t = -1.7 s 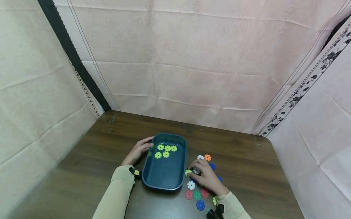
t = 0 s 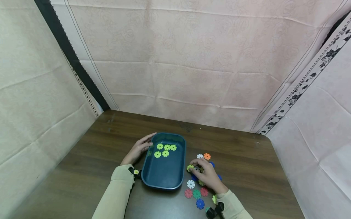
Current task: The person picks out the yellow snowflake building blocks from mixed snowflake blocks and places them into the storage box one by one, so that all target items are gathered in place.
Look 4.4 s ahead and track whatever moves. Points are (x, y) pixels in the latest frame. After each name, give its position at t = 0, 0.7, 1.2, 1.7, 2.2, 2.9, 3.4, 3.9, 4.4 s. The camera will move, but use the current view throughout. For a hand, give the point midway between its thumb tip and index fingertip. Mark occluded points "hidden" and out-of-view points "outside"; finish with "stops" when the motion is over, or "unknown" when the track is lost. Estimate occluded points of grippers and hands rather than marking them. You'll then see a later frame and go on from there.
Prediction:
yellow snowflake block: (190, 168) (190, 168) (190, 160) (181, 153) (175, 153) stops
right hand: (188, 168) (189, 166) (190, 159) (180, 152) (171, 152) (169, 152) (169, 150) (171, 149) (177, 149)

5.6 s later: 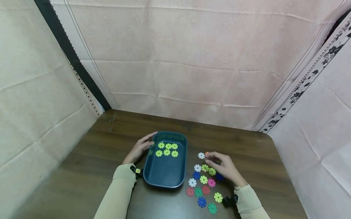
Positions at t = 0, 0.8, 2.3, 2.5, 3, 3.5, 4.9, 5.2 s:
yellow snowflake block: (205, 168) (205, 168) (206, 167) (206, 167) (207, 167) (207, 166) (168, 160) (162, 159)
right hand: (205, 160) (206, 168) (207, 167) (207, 167) (207, 167) (208, 166) (168, 158) (162, 156)

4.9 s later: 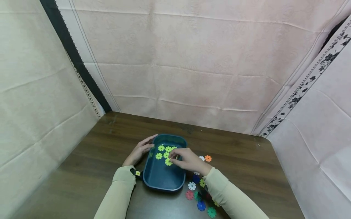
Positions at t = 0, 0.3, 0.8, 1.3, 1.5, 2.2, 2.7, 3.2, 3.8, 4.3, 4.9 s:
yellow snowflake block: (168, 162) (163, 161) (159, 163) stops
right hand: (168, 160) (162, 158) (159, 158) (158, 160) (158, 160) (175, 157) (197, 165) (216, 170) (211, 173) stops

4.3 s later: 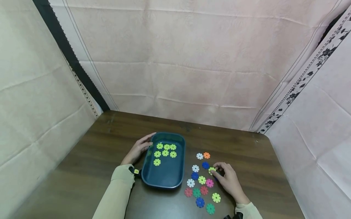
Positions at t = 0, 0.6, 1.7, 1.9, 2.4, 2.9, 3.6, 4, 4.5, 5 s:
yellow snowflake block: (212, 170) (213, 170) (211, 170) (211, 167) (199, 156) (173, 157) (165, 164) stops
right hand: (210, 170) (211, 169) (211, 168) (211, 165) (199, 155) (172, 156) (163, 159) (164, 157) (167, 159) (177, 158)

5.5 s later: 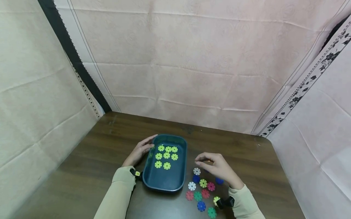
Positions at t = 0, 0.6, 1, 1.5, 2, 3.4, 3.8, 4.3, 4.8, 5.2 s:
yellow snowflake block: (203, 183) (203, 183) (203, 183) (203, 183) (203, 182) (205, 180) (206, 179) (206, 175) (194, 164) (180, 159)
right hand: (195, 163) (209, 179) (204, 183) (203, 183) (203, 184) (205, 180) (206, 179) (206, 175) (195, 164) (179, 157)

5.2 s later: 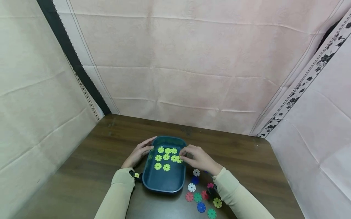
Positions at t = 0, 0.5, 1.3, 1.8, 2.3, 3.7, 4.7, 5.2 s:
yellow snowflake block: (179, 159) (175, 165) stops
right hand: (179, 158) (172, 163) (169, 157) (169, 157) (171, 158) (212, 172) (218, 198) (218, 198)

